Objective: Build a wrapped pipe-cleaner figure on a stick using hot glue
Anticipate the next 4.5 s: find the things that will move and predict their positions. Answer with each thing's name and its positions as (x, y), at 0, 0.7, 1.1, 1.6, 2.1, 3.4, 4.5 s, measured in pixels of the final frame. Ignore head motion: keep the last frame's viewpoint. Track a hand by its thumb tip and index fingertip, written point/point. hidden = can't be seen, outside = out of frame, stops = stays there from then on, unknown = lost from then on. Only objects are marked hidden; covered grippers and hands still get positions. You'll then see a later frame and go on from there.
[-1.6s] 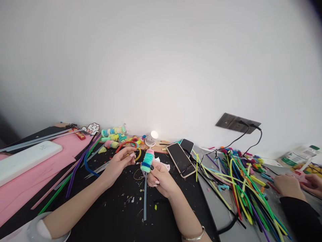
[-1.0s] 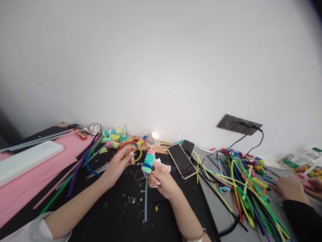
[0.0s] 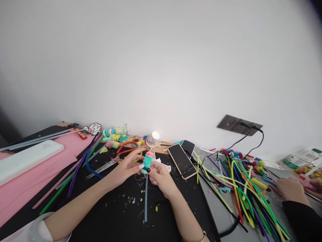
pink, mint and blue wrapped pipe-cleaner figure: (148, 161) (145, 163) (144, 162) (143, 160) (143, 161) (137, 152) (136, 148)
left hand: (144, 164)/(146, 150) (146, 174)/(146, 155) (146, 172)/(144, 153) (145, 168)/(143, 152) (146, 170)/(144, 151) (139, 157)/(138, 146) (137, 152)/(133, 137)
right hand: (147, 168)/(145, 169) (144, 171)/(143, 170) (145, 169)/(144, 163) (146, 166)/(151, 172) (150, 165)/(152, 170) (152, 169)/(148, 166) (154, 162)/(152, 157)

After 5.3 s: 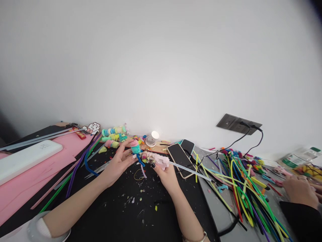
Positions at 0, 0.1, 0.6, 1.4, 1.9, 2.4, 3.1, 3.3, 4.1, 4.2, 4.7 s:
pink, mint and blue wrapped pipe-cleaner figure: (136, 149) (136, 149) (136, 150) (135, 148) (140, 155) (142, 159) (143, 163) (143, 163) (142, 162) stops
left hand: (137, 152)/(133, 138) (137, 152)/(134, 138) (138, 154)/(136, 141) (137, 151)/(134, 140) (141, 160)/(140, 148) (143, 163)/(143, 151) (144, 168)/(145, 153) (144, 169)/(145, 154) (139, 165)/(145, 148) (139, 164)/(144, 148) (144, 170)/(143, 146)
right hand: (152, 163)/(150, 155) (153, 163)/(151, 154) (154, 162)/(152, 154) (160, 169)/(159, 154) (152, 166)/(151, 171) (153, 162)/(154, 168) (151, 164)/(152, 169) (152, 164)/(151, 169) (150, 165)/(149, 171) stops

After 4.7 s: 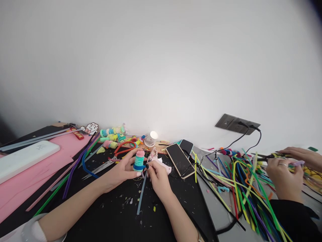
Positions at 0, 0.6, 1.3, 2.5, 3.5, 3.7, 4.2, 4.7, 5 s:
pink, mint and blue wrapped pipe-cleaner figure: (139, 160) (138, 160) (138, 159) (129, 150) (130, 152) (130, 152) (130, 153) (131, 153) (130, 151)
pink hot glue gun with glue stick: (154, 159) (154, 159) (154, 159) (162, 159) (155, 163) (155, 163) (156, 162) (156, 162) (159, 158)
left hand: (142, 171)/(142, 146) (140, 167)/(141, 147) (141, 165)/(143, 149) (131, 153)/(133, 140) (132, 158)/(134, 142) (132, 158)/(134, 143) (131, 158)/(135, 142) (131, 159)/(135, 143) (131, 155)/(133, 141)
right hand: (149, 166)/(148, 174) (147, 168)/(145, 176) (148, 169)/(146, 176) (154, 161)/(152, 159) (148, 168)/(146, 162) (148, 168)/(146, 161) (149, 167)/(146, 160) (149, 166)/(147, 160) (155, 162)/(152, 157)

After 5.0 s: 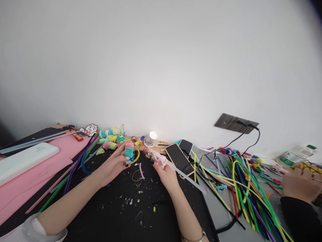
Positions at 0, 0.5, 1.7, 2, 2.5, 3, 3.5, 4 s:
pink, mint and blue wrapped pipe-cleaner figure: (129, 151) (132, 152) (138, 167) (139, 167) (137, 161) stops
pink hot glue gun with glue stick: (158, 159) (151, 161) stops
left hand: (130, 155)/(132, 141) (136, 156)/(135, 142) (137, 174)/(143, 154) (137, 173)/(143, 154) (139, 166)/(142, 148) (139, 168)/(142, 149) (138, 167)/(141, 148) (138, 165)/(140, 149)
right hand: (154, 163)/(152, 157) (154, 167)/(153, 159) (146, 168)/(143, 174) (147, 168)/(146, 172) (149, 168)/(146, 167) (148, 168)/(144, 164) (150, 166)/(146, 161) (144, 172)/(139, 160)

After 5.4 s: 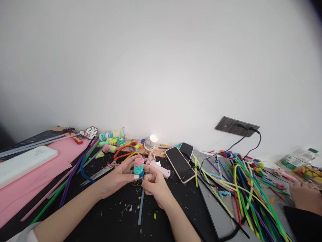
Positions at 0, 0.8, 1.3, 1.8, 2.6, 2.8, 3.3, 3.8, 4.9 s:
pink, mint and blue wrapped pipe-cleaner figure: (138, 168) (141, 171) (141, 172) (142, 169) (144, 171) (146, 170) stops
left hand: (139, 173)/(143, 155) (142, 178)/(146, 161) (142, 179)/(146, 162) (143, 177)/(145, 159) (138, 180)/(147, 159) (137, 174)/(143, 154) (137, 163)/(137, 154) (135, 161)/(133, 156) (131, 155)/(133, 154)
right hand: (137, 184)/(139, 169) (137, 183)/(139, 171) (136, 184)/(138, 171) (136, 181)/(139, 169) (139, 181)/(141, 170) (141, 180)/(142, 170) (145, 178)/(145, 168) (144, 178)/(145, 169) (144, 180)/(144, 171)

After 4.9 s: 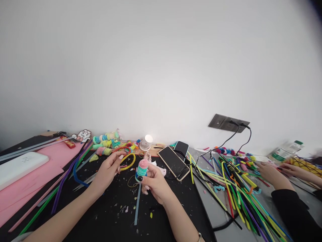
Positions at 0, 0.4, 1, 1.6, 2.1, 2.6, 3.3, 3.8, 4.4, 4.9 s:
left hand: (125, 156)/(127, 155) (129, 158)/(128, 157) (129, 158)/(128, 152) (130, 158)/(128, 152) (131, 164)/(126, 152) (128, 157)/(127, 154) (126, 166)/(126, 152) (132, 164)/(128, 155) (130, 164)/(127, 150) (135, 167)/(138, 159)

